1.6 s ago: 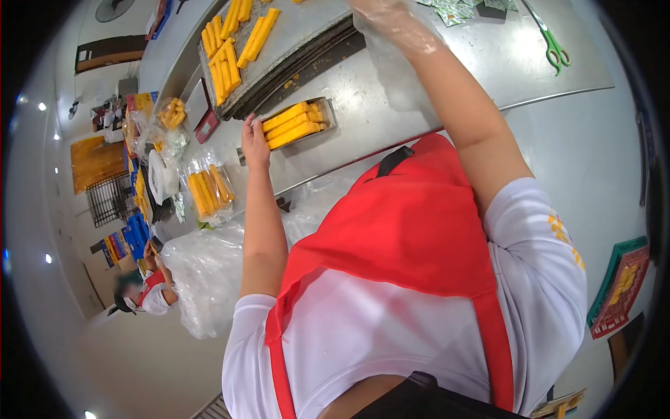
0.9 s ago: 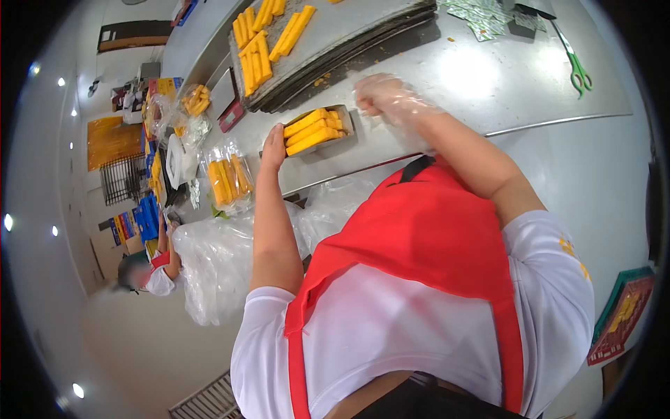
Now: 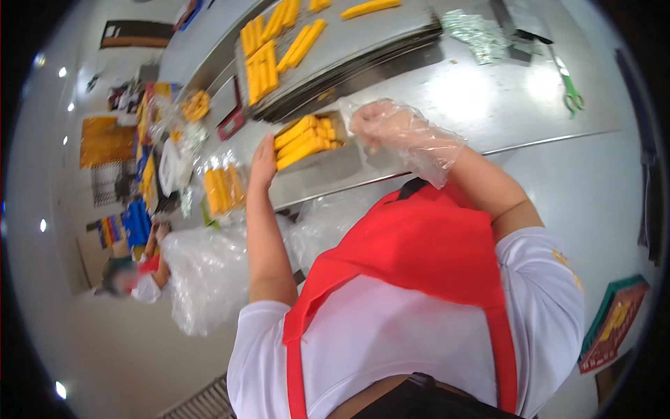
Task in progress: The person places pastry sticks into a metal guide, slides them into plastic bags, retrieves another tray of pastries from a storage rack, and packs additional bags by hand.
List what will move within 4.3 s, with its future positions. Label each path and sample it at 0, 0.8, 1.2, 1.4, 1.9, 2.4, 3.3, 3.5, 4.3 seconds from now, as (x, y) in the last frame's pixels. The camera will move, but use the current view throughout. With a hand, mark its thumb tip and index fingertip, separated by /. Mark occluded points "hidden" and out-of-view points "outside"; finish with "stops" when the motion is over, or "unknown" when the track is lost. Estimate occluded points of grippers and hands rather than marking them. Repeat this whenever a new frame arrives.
metal packing guide with handle: (314, 145) (338, 136) stops
bundle of yellow pastry sticks: (306, 140) (331, 130) stops
clear plastic pastry bag: hidden hidden hidden hidden hidden hidden (225, 279) (234, 272) (335, 230)
small silver sachet: hidden hidden hidden hidden hidden (498, 62) (270, 280) (256, 262) (394, 190)
left hand: (269, 136)/(274, 135) (290, 238)/(294, 234) (346, 259)/(341, 256) (351, 243)/(349, 242) (357, 231)/(354, 239) (372, 248)/(372, 247) (237, 290)/(223, 291) (243, 283)/(220, 287) (305, 268)/(299, 253)
right hand: (356, 127)/(359, 123) (483, 58)/(482, 52) (500, 46)/(503, 44) (512, 43)/(515, 38) (539, 49)/(539, 44) (489, 39)/(493, 52) (252, 273)/(257, 269) (260, 266)/(273, 263) (394, 191)/(397, 192)

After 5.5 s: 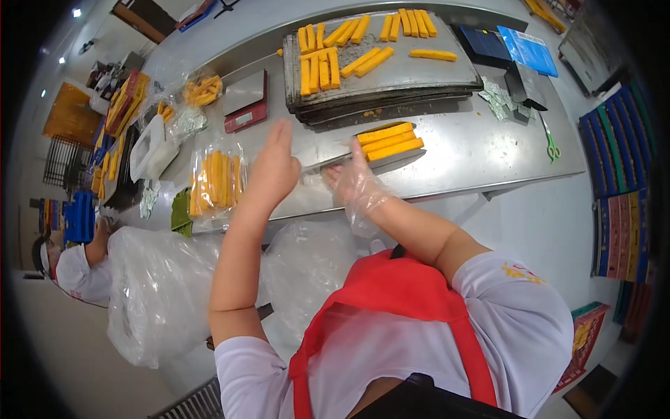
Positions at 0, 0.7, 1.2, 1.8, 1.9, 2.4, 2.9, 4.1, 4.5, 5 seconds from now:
metal packing guide with handle: (385, 153) (443, 159) (401, 160) (403, 162) (413, 165) (467, 151) (485, 156) stops
bundle of yellow pastry sticks: (389, 141) (454, 145) (408, 154) (399, 160) (376, 166) (335, 165) (221, 79) (238, 95) stops
clear plastic pastry bag: hidden hidden (377, 159) (376, 168) (373, 170) (343, 165) (228, 75) (242, 93) stops
yellow pastry stick: (360, 61) (360, 61) (360, 61) (360, 61) (360, 61) (360, 61) (360, 61) (373, 43) (282, 79) (232, 87)
left hand: (284, 154)/(283, 122) (345, 153)/(355, 117) (446, 166)/(448, 139) (400, 179)/(399, 132) (413, 175)/(416, 128) (347, 172)/(348, 124) (237, 72)/(243, 42) (229, 243)/(215, 230) (264, 210)/(251, 191) (265, 201)/(257, 186)
right hand: (352, 140)/(329, 159) (487, 171)/(483, 174) (451, 158)/(454, 165) (449, 139)/(465, 118) (430, 150)/(443, 119) (496, 142)/(497, 129) (451, 102)/(453, 96) (387, 44)/(384, 42) (284, 77)/(281, 70) (337, 72)/(338, 70)

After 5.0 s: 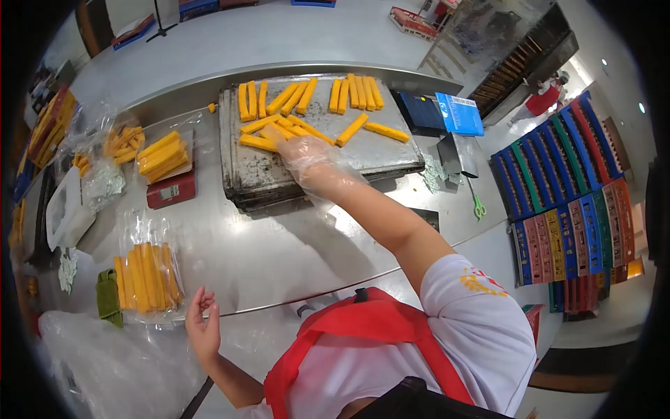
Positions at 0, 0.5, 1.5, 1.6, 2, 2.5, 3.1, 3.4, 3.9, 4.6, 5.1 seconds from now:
bundle of yellow pastry sticks: (163, 158) (163, 158) (163, 158) (163, 158) (163, 158) (163, 158) (164, 158) (151, 169) (152, 182) (329, 197) (429, 215)
clear plastic pastry bag: (167, 155) (167, 155) (167, 155) (167, 155) (167, 155) (167, 155) (168, 156) (156, 167) (160, 180) (326, 190) (423, 212)
yellow pastry stick: (158, 145) (158, 145) (158, 145) (158, 145) (158, 145) (158, 145) (160, 134) (154, 153) (319, 177) (440, 260) (486, 261)
yellow pastry stick: hidden (285, 137) (144, 148) (144, 153) (138, 165) (134, 163) (183, 159) (222, 157) (316, 160) (476, 260) (525, 270)
left hand: (214, 306)/(200, 287) (225, 290)/(216, 269) (216, 308)/(203, 286) (220, 309)/(209, 288) (211, 307)/(198, 286) (225, 287)/(216, 263) (154, 166)/(153, 170) (142, 182)/(149, 170) (136, 216)/(139, 174) (343, 242)/(341, 187) (453, 254)/(456, 212)
right hand: (288, 157)/(288, 153) (291, 159)/(293, 157) (159, 150)/(159, 128) (158, 160)/(159, 137) (131, 122)/(139, 86) (133, 161)/(136, 121) (163, 132)/(160, 127) (155, 166)/(155, 155) (360, 190)/(338, 167) (481, 288)/(490, 282) (510, 294)/(528, 283)

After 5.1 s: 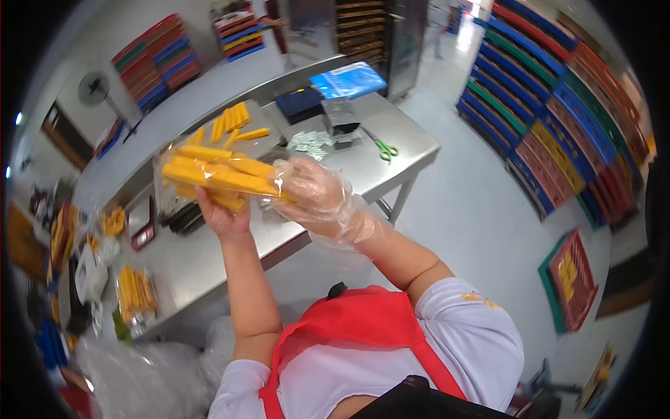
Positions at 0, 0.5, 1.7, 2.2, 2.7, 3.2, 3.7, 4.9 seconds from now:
bundle of yellow pastry sticks: (211, 176) (227, 173) (176, 197) (172, 207) (182, 246) (114, 297) (124, 287) (133, 279)
clear plastic pastry bag: (222, 177) (235, 178) (167, 200) (166, 211) (172, 251) (103, 296) (117, 281) (124, 276)
yellow pastry stick: (251, 184) (245, 209) hidden hidden hidden hidden hidden hidden
yellow pastry stick: (254, 168) (240, 168) hidden hidden hidden hidden hidden hidden
stack of bagged pastry sticks: (136, 293) (136, 293) (136, 293) (136, 293) (136, 293) (136, 293) (130, 298) (158, 286)
left hand: (196, 191)/(206, 163) (208, 180)/(224, 154) (181, 205)/(194, 184) (179, 211)/(193, 188) (212, 270)/(232, 244) (146, 304)/(103, 292) (120, 289)/(104, 280) (126, 295)/(134, 281)
right hand: (280, 202)/(276, 178) (254, 207)/(244, 178) (212, 212)/(201, 176) (218, 233)/(198, 205) (174, 224)/(179, 223) (106, 286)/(97, 280) (113, 270)/(115, 275) (134, 269)/(136, 257)

